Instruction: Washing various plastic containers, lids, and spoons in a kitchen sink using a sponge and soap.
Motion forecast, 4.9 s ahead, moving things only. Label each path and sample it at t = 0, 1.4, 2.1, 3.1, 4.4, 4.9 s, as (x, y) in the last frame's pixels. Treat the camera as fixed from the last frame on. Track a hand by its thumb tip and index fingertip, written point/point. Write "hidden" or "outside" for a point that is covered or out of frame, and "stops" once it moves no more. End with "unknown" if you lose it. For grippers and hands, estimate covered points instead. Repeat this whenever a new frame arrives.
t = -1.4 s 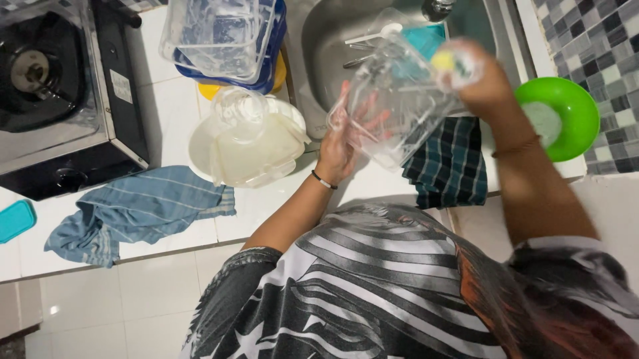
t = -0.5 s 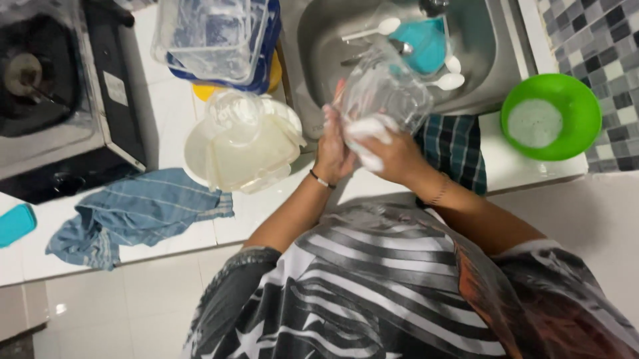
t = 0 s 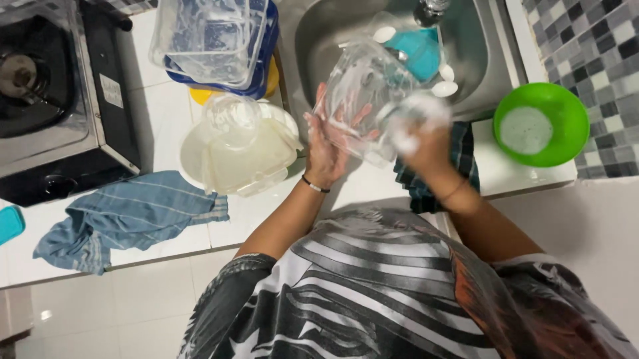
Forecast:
yellow soapy sponge: (414, 120) (442, 66) (413, 117) (429, 79) (322, 99) (328, 99)
clear rectangular plastic lid: (366, 100) (388, 113) (367, 93) (366, 52) (265, 141) (267, 130)
left hand: (304, 112)/(324, 80) (361, 127)/(361, 95) (336, 118)/(333, 83) (342, 121)/(327, 107) (348, 135)/(355, 125) (347, 140)/(354, 129)
right hand: (388, 131)/(385, 116) (410, 84)/(427, 60) (402, 131)/(407, 108) (415, 77)/(419, 68) (333, 122)/(292, 101) (334, 117)/(297, 93)

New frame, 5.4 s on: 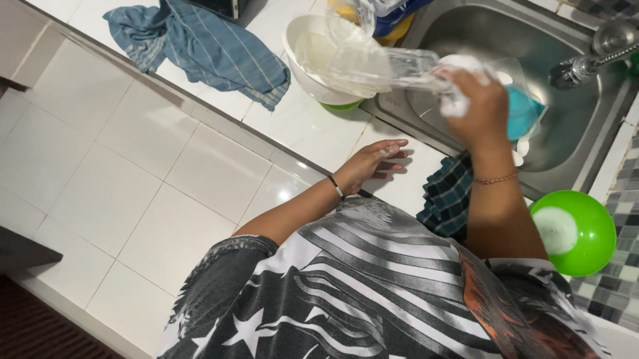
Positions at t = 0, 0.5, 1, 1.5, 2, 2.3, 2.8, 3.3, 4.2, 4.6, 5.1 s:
yellow soapy sponge: (460, 83) (482, 79) (404, 90) (431, 123) (493, 181) (486, 185) (481, 189) (477, 186) (538, 163) (498, 163) (562, 156)
clear rectangular plastic lid: (389, 68) (413, 70) (342, 73) (363, 88) stops
large round metal spoon: (481, 93) (481, 93) (481, 93) (481, 93) (481, 93) (481, 93) (502, 92) (501, 92) (479, 137) (466, 152) (486, 150)
left hand: (397, 146)/(407, 144) (393, 147)/(403, 145) (396, 146)/(406, 144) (398, 149)/(407, 146) (478, 118)/(484, 103) (491, 97)/(506, 83) (489, 83)/(492, 80) (494, 94)/(493, 94) (470, 147)/(480, 142) (461, 161)/(470, 165) (463, 158)/(471, 168)
right hand: (439, 92)/(439, 75) (462, 90)/(458, 69) (396, 107)/(389, 67) (424, 123)/(434, 99) (506, 172)/(490, 165) (497, 180)/(475, 174) (490, 186)/(470, 178) (488, 181)/(463, 178) (534, 157)/(546, 141) (487, 166)/(483, 152) (529, 153)/(538, 134)

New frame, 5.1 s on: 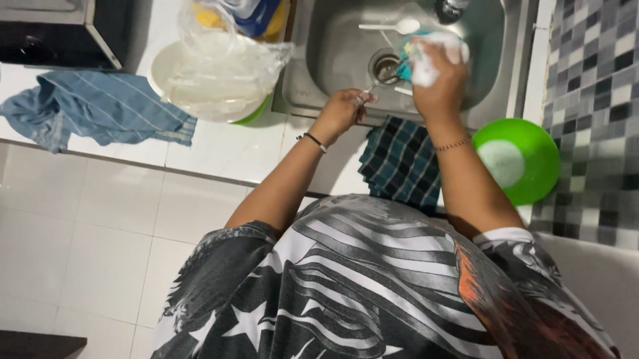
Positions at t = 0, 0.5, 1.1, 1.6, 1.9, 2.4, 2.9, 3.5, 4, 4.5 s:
yellow soapy sponge: (433, 56) (395, 86) (389, 93) (399, 80) (321, 46) (237, 59) (250, 44) (417, 86) (427, 103) (427, 100)
large round metal spoon: (387, 79) (378, 73) (373, 56) (351, 34) (267, 36) (203, 42) (210, 38) (256, 19) stops
slim metal spoon: (410, 50) (410, 50) (410, 50) (410, 50) (410, 50) (410, 50) (410, 50) (410, 50) (424, 35) (417, 30)
left hand: (364, 94)/(375, 102) (369, 90)/(378, 92) (370, 72)/(382, 69) (344, 64)/(354, 53) (352, 76)/(368, 78) (367, 92)/(375, 104) (366, 92)/(378, 86) (359, 65)/(366, 63) (420, 44)/(405, 33) (401, 44)/(400, 39)
right hand: (407, 65)/(405, 43) (386, 87)/(376, 67) (375, 97)/(371, 95) (384, 80)/(389, 74) (317, 53)/(315, 28) (245, 74)/(230, 46) (246, 64)/(236, 38) (411, 79)/(404, 74) (422, 99)/(417, 94) (450, 92)/(427, 82)

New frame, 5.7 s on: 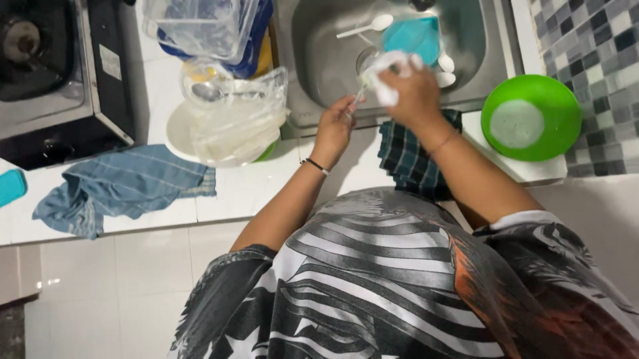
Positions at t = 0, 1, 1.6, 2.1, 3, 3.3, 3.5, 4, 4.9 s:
yellow soapy sponge: (387, 76) (377, 98) (386, 115) (313, 72) (361, 38) (415, 71) (401, 73) (394, 67) (413, 55)
slim metal spoon: (362, 88) (365, 75) (352, 75) (262, 80) (233, 95) stops
white plastic spoon: (369, 27) (369, 27) (369, 27) (369, 27) (369, 27) (369, 27) (369, 27) (366, 5) (377, 65)
left hand: (355, 105)/(363, 99) (366, 79)/(373, 78) (341, 58)/(354, 58) (344, 85)/(368, 79) (348, 86)/(359, 83) (363, 48)/(360, 39) (361, 23)/outside (352, 18)/(352, 16) (370, 93)/(374, 75)
right hand: (380, 86)/(377, 76) (363, 106)/(368, 102) (375, 118)/(382, 101) (302, 94)/(314, 76) (365, 32)/(356, 22) (413, 69)/(413, 66) (398, 75)/(400, 66) (386, 65)/(385, 61) (414, 49)/(416, 38)

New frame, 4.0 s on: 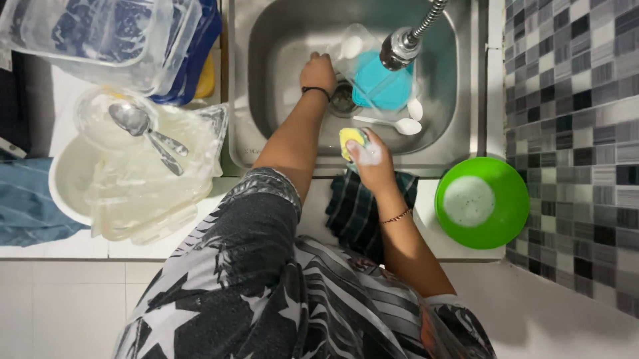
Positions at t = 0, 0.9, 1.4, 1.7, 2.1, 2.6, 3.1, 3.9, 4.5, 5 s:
yellow soapy sponge: (355, 145) (373, 149) (380, 152) (385, 144) (351, 159) (358, 164) (382, 170) (367, 175) (360, 169) (373, 185)
white plastic spoon: (341, 52) (340, 133) (345, 148) (348, 146) (360, 142) (351, 156) (334, 143) (351, 143) (348, 136) (338, 117)
left hand: (325, 65)/(326, 62) (329, 161)/(336, 143) (332, 170)/(339, 154) (330, 171)/(339, 156) (340, 170)/(343, 184) (354, 151)/(357, 146) (319, 121)/(344, 143) (352, 151)/(351, 157) (337, 144)/(342, 141) (310, 132)/(324, 120)
right hand: (348, 142)/(349, 135) (375, 145)/(379, 133) (359, 170)/(357, 154) (368, 147)/(374, 133) (347, 150)/(343, 154) (342, 172)/(345, 160) (377, 172)/(376, 167) (361, 175)/(358, 162) (351, 168)/(359, 150) (356, 190)/(372, 174)

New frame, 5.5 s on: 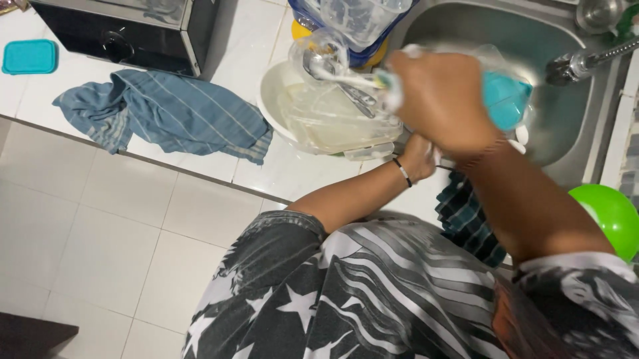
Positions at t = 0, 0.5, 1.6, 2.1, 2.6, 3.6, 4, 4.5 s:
yellow soapy sponge: (387, 88) (425, 71) (499, 123) (507, 122) (475, 122) (440, 108) (452, 117) (459, 78)
white plastic spoon: (344, 76) (306, 57) stops
clear hinged plastic container: (501, 88) hidden (493, 63) (487, 22) (442, 32) (419, 57) (430, 62) (452, 73)
left hand: (437, 120)/(449, 118) (430, 131)/(436, 133) (479, 85)/(466, 98) (458, 48)/(451, 26) (418, 63)/(413, 40) (399, 72)/(403, 68) (411, 69)/(408, 58) (428, 80)/(428, 69)
right hand: (392, 87)/(396, 67) (409, 80)/(417, 68) (502, 113)/(495, 116) (509, 110)/(500, 110) (474, 118)/(473, 108) (422, 119)/(425, 101) (446, 123)/(448, 109) (445, 89)/(448, 77)

